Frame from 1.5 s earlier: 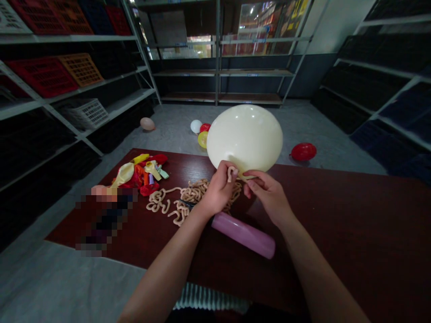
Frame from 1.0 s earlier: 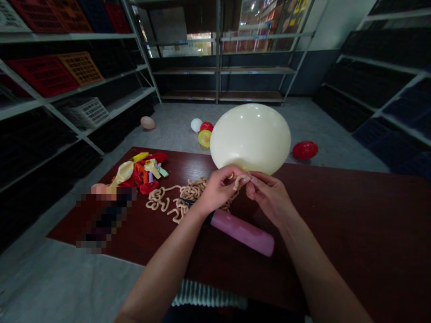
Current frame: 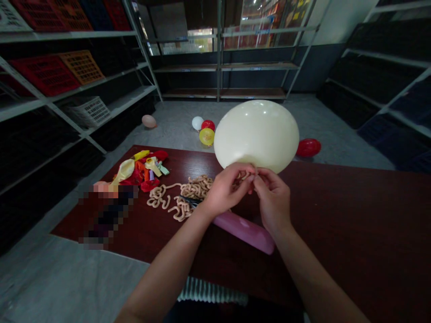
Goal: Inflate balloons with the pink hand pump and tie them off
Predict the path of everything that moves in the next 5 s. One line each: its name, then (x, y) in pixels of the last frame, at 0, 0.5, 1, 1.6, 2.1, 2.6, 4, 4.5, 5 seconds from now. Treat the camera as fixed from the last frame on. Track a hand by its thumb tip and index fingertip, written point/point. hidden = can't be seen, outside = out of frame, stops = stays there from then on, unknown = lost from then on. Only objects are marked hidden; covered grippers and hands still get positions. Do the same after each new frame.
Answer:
left hand: (251, 179)/(254, 174) (252, 176)/(253, 171) (249, 172)/(246, 172) (246, 172)/(245, 173) (246, 170)/(246, 168) (251, 178)/(256, 172) (243, 167)/(242, 168) (241, 165)/(238, 167) (253, 176)/(253, 167)

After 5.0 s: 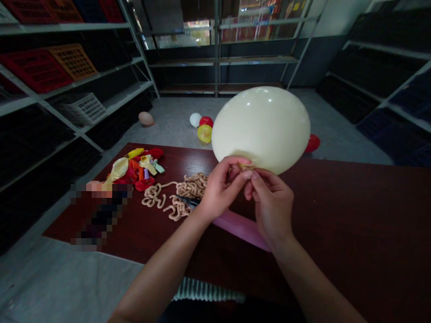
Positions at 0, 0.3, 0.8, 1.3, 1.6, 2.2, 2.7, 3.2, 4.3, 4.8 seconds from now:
cream inflated balloon: (261, 129) (260, 128) (273, 134) (279, 124) (271, 121) (268, 115) (251, 99) outside (206, 140) (206, 140)
left hand: (248, 173)/(249, 164) (250, 174)/(250, 172) (231, 159)/(229, 164) (228, 156)/(230, 163) (218, 150)/(223, 158) (215, 150)/(222, 160) (216, 153)/(218, 162) (250, 100)/(243, 74) (143, 163)/(145, 154) (149, 179)/(150, 172)
right hand: (250, 172)/(248, 172) (252, 173)/(251, 174) (242, 175)/(240, 177) (239, 180)/(237, 177) (239, 180)/(236, 179) (240, 177)/(239, 178) (252, 171)/(245, 168) (258, 167)/(247, 167) (227, 219)/(221, 207) (227, 199)/(226, 194)

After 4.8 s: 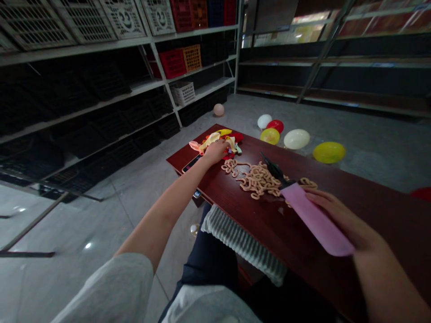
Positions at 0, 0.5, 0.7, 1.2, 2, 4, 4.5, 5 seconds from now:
pink hand pump: (312, 215) (316, 206) (314, 205) (314, 203) (326, 198) (304, 202) (304, 203) (305, 210)
orange balloon: hidden hidden hidden (225, 126) (286, 137) (281, 140) (285, 134) (278, 144)
left hand: (228, 153)/(229, 148) (225, 147)/(226, 144) (221, 142)/(223, 142) (227, 125)/(223, 130) (269, 140)/(271, 133) (281, 142)/(271, 133) (280, 141)/(290, 142) (280, 137)/(290, 141)
right hand: (304, 193)/(301, 189) (307, 187)/(298, 185) (306, 186)/(296, 183) (306, 185)/(295, 182) (326, 178)/(308, 178) (305, 178)/(288, 185) (305, 177)/(289, 182) (300, 184)/(283, 195)

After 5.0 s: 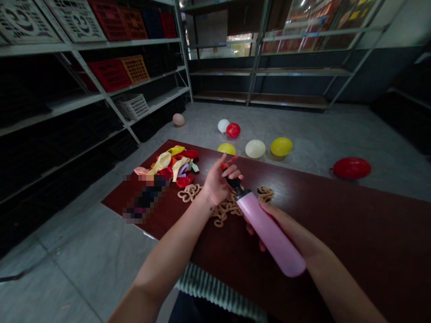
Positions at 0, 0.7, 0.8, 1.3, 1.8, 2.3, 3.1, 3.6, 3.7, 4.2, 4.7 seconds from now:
pink hand pump: (267, 231) (256, 218) (258, 210) (278, 189) (265, 195) (258, 196) (270, 194) (275, 196) (276, 196) (263, 198) (255, 196)
orange balloon: (224, 166) (176, 159) (173, 152) (168, 149) (180, 151) (193, 155) (168, 148) (169, 150) (170, 151) (186, 154) (189, 154)
left hand: (228, 154)/(237, 158) (199, 147)/(200, 150) (190, 140)/(196, 144) (181, 142)/(191, 156) (196, 145)/(200, 160) (208, 149)/(215, 167) (182, 139)/(188, 156) (184, 145)/(189, 156) (183, 144)/(189, 157) (201, 147)/(208, 168) (209, 150)/(211, 169)
right hand: (256, 202)/(245, 215) (252, 232)/(245, 202) (257, 226)/(250, 195) (281, 196)/(285, 181) (269, 202)/(275, 190) (262, 204)/(267, 190) (277, 199)/(283, 189) (280, 202)/(286, 191) (281, 202)/(287, 191) (267, 204)/(274, 194) (257, 203)/(265, 192)

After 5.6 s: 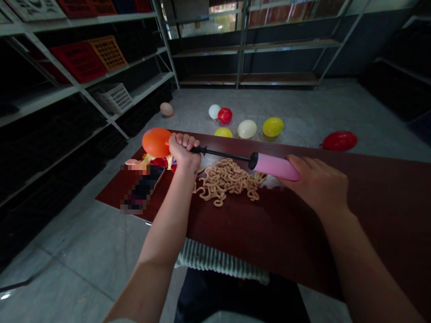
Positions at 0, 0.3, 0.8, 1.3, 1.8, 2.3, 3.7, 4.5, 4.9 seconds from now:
pink hand pump: (277, 167) (279, 169) (254, 172) (256, 170) (277, 166) (278, 171) (274, 172) (279, 173) (256, 174)
orange balloon: (158, 142) (167, 145) (186, 146) (178, 144) (153, 138) (155, 139) (158, 133) (151, 130) (178, 133)
left hand: (179, 132)/(179, 144) (186, 136)/(188, 146) (207, 141)/(211, 154) (201, 136)/(204, 150) (176, 129)/(179, 144) (175, 129)/(181, 145) (181, 125)/(187, 144) (173, 121)/(188, 131) (198, 128)/(213, 151)
right hand: (281, 172)/(290, 159) (283, 175)/(290, 163) (258, 180)/(265, 170) (256, 177)/(267, 163) (280, 172)/(283, 158) (278, 176)/(285, 163) (277, 177)/(281, 161) (279, 179)/(285, 166) (256, 182)/(263, 167)

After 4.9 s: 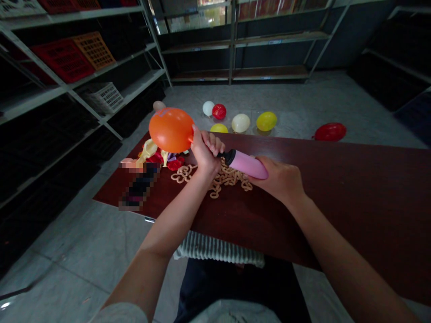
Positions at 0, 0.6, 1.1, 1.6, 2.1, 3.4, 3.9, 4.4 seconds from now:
pink hand pump: (249, 166) (254, 163) (272, 161) (263, 168) (249, 166) (261, 166) (250, 167) (260, 161)
orange balloon: (171, 129) (155, 130) (144, 130) (159, 133) (163, 132) (130, 130) (159, 136) (142, 137)
left hand: (191, 123)/(206, 145) (177, 120)/(189, 141) (167, 122)/(173, 140) (181, 125)/(191, 142) (190, 125)/(203, 144) (160, 121)/(172, 139) (192, 128)/(203, 147) (175, 126)/(184, 140)
right hand: (249, 174)/(256, 158) (253, 169)/(263, 155) (270, 168)/(278, 152) (263, 175)/(269, 162) (246, 175)/(254, 159) (258, 175)/(264, 159) (249, 173)/(253, 158) (262, 166)/(268, 152)

